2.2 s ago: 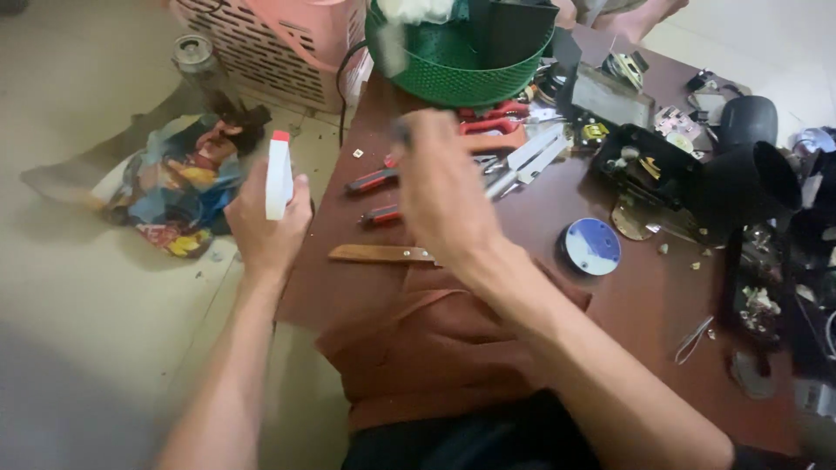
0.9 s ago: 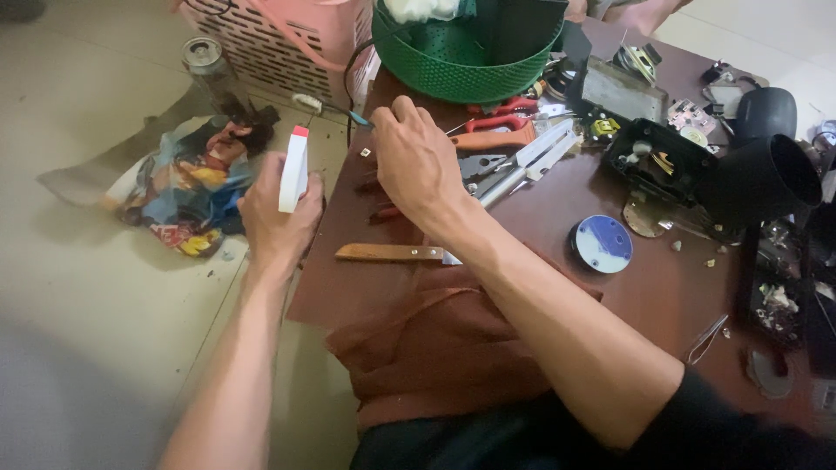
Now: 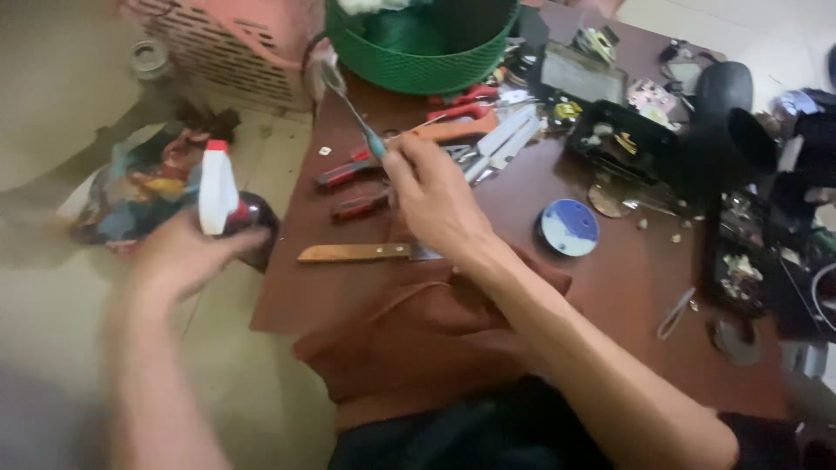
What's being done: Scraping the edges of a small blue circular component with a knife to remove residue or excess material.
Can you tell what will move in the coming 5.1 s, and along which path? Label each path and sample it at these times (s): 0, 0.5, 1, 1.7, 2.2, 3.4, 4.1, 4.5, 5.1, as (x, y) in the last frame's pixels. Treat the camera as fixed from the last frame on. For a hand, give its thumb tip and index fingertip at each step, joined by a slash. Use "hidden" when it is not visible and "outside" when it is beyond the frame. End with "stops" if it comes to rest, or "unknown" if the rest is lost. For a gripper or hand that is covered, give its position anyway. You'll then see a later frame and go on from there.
spray bottle with white trigger head and red nozzle: (225, 200) (262, 200) stops
blue and gray toothbrush: (370, 136) (545, 207) (569, 232) (567, 243) (552, 226) (570, 231) (579, 240) (567, 222) (594, 252)
small blue and white circular component: (568, 227) (568, 227) (597, 224) (581, 226) (577, 224) (575, 223) (572, 222) (574, 225) (564, 225)
left hand: (267, 234)/(241, 224) (547, 229)/(535, 207) (562, 255)/(575, 220) (541, 271)/(566, 234) (533, 251)/(545, 223) (549, 256)/(569, 232) (549, 265)/(576, 240) (537, 254)/(567, 219) (578, 288)/(591, 250)
right hand: (390, 152)/(389, 176) (537, 234)/(510, 240) (585, 260)/(639, 197) (575, 257)/(618, 206) (568, 253)/(615, 204) (569, 253)/(614, 205) (568, 252)/(613, 204) (560, 247)/(612, 212) (567, 253)/(600, 216)

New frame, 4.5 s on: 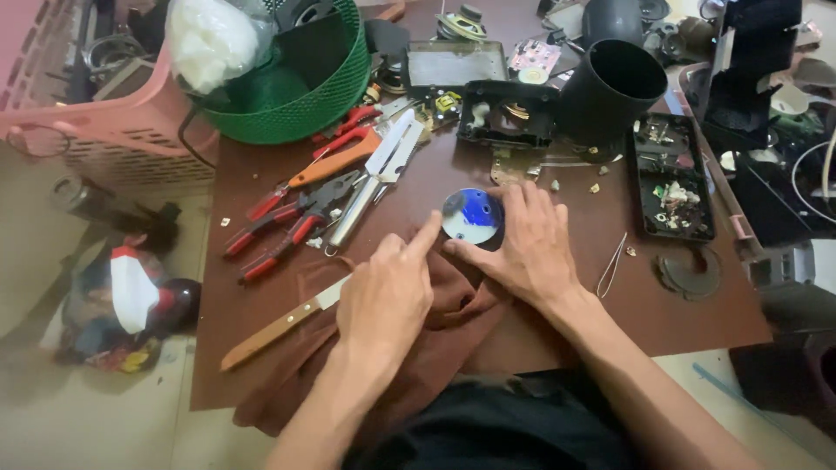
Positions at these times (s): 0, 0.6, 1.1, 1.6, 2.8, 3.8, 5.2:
blue and gray toothbrush: (435, 225) (461, 249) (453, 252) (449, 236) (440, 239) (449, 223) (438, 245)
left hand: (411, 266)/(438, 221) (449, 291)/(464, 246) (436, 311)/(449, 247) (474, 294)/(448, 231) (466, 288)/(436, 243) (438, 262)/(445, 223) (427, 291)/(439, 247)
right hand: (451, 247)/(492, 197) (459, 251)/(481, 204) (449, 254)/(497, 210) (452, 249)/(489, 211) (446, 246)/(486, 209) (451, 263)/(482, 203) (450, 247)/(485, 208)

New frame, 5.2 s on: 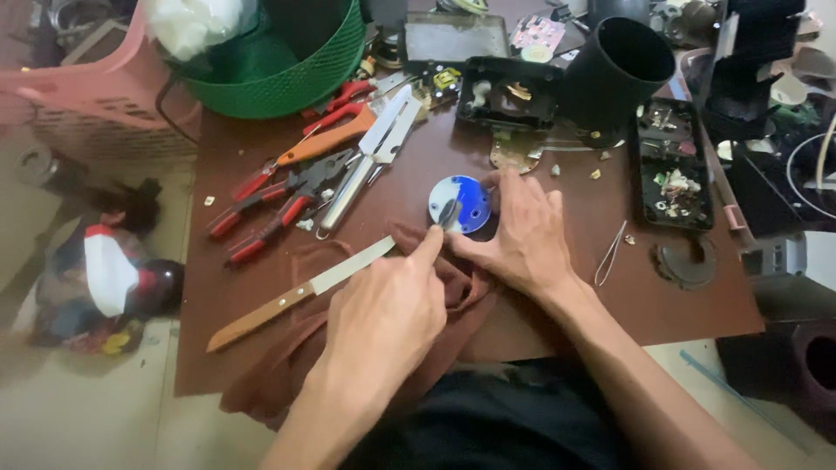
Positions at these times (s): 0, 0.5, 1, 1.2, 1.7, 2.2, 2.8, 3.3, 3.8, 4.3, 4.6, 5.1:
blue and gray toothbrush: (438, 230) (433, 234) (444, 231) (446, 216) (448, 215) (446, 224) (447, 219) (447, 217) (438, 233) (425, 226) (379, 154) (406, 169)
small blue and white circular component: (460, 205) (457, 204) (460, 203) (461, 203) (461, 202) (461, 203) (459, 203) (460, 203) (460, 201) (462, 198) (460, 187) (459, 185)
knife with wooden handle: (300, 292) (300, 292) (300, 292) (300, 292) (300, 292) (300, 292) (300, 292) (300, 292) (300, 292) (300, 292) (300, 292) (282, 303)
left hand: (426, 278)/(438, 232) (416, 281)/(430, 241) (430, 276)/(441, 240) (437, 247)/(452, 216) (442, 244)/(455, 217) (432, 260)/(447, 229) (432, 261)/(448, 221) (437, 248)/(451, 218) (424, 271)/(437, 237) (418, 246)/(435, 209) (372, 187)/(376, 142) (374, 274)/(374, 251)
right hand: (448, 232)/(486, 192) (448, 235)/(485, 185) (451, 235)/(487, 182) (452, 233)/(487, 182) (450, 236)/(487, 183) (449, 235)/(487, 183) (451, 229)/(486, 187) (449, 232)/(485, 182) (452, 230)/(486, 179) (451, 230)/(487, 178) (462, 225)/(478, 160) (456, 221)/(483, 157)

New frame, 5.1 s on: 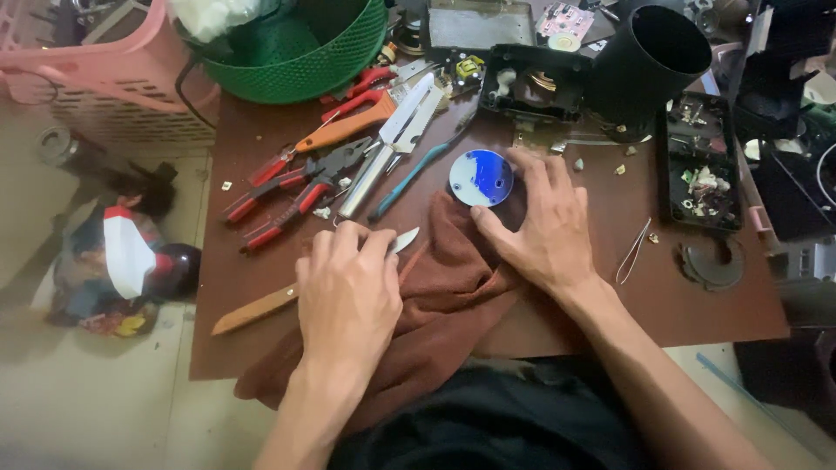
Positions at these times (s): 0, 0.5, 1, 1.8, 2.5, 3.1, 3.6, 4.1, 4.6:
knife with wooden handle: (298, 291) (329, 318) (404, 233) (446, 270) (474, 293) (485, 277) (484, 283) (484, 280) (481, 274)
left hand: (391, 265)/(391, 242) (453, 242)/(459, 244) (432, 278)/(452, 212) (453, 220)/(452, 204) (466, 233)/(470, 235) (470, 215)/(476, 220) (469, 224)/(472, 233) (465, 222)/(473, 234) (455, 239)/(467, 228)
right hand: (475, 214)/(506, 149) (460, 221)/(453, 226) (500, 195)/(515, 232) (485, 218)/(491, 144) (481, 218)/(491, 158) (488, 214)/(489, 159) (488, 216)/(490, 156) (485, 211)/(493, 155) (480, 212)/(492, 161)

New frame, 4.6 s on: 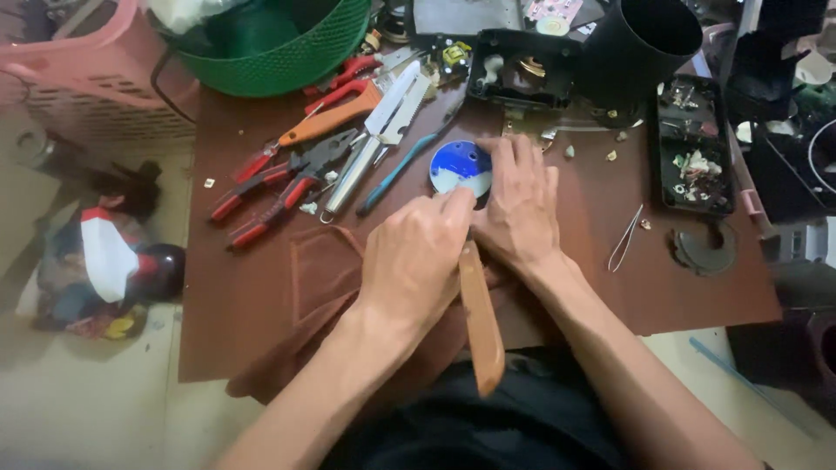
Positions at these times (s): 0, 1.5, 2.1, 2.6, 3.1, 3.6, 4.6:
knife with wooden handle: (470, 268) (497, 267) (480, 282) (485, 271) (482, 270) (436, 231) (341, 151)
left hand: (444, 231)/(456, 220) (470, 211)/(473, 223) (458, 212)/(462, 222) (460, 202)/(466, 215) (462, 206)/(466, 217) (446, 184)/(448, 179) (412, 157)/(425, 181)
right hand: (470, 203)/(481, 150) (485, 182)/(479, 148) (479, 204)/(482, 145) (481, 204)/(481, 148) (482, 201)/(482, 147) (454, 189)/(486, 145) (462, 178)/(474, 186)

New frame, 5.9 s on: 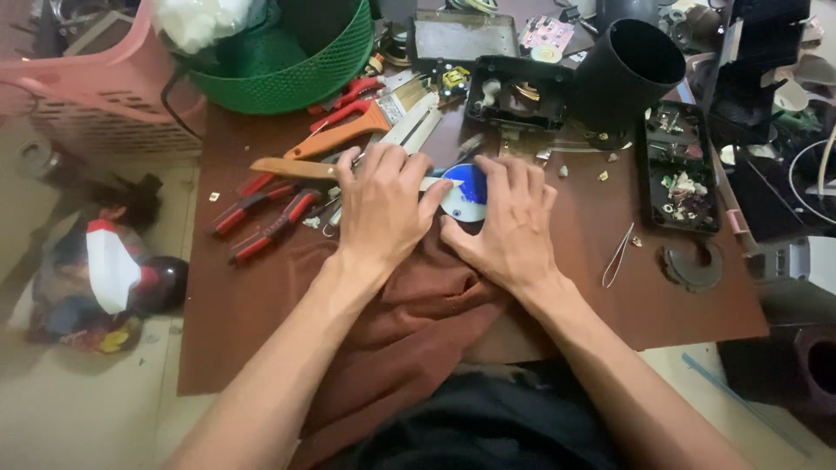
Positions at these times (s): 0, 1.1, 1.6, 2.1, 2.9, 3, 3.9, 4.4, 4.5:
knife with wooden handle: (345, 174) (335, 175) (341, 180) (346, 162) (341, 185) (337, 175) (329, 198) (344, 175) (342, 167)
left hand: (445, 183)/(425, 170) (449, 187)/(438, 192) (450, 196)/(444, 198) (445, 195)/(444, 202) (453, 195)/(444, 198) (454, 194)/(443, 196) (444, 209)/(442, 204) (445, 195)/(449, 201) (448, 192)/(446, 196)
right hand: (446, 227)/(478, 161) (442, 209)/(471, 175) (449, 201)/(475, 177) (454, 203)/(478, 175) (452, 202)/(478, 173) (453, 207)/(477, 173) (440, 220)/(470, 179) stops

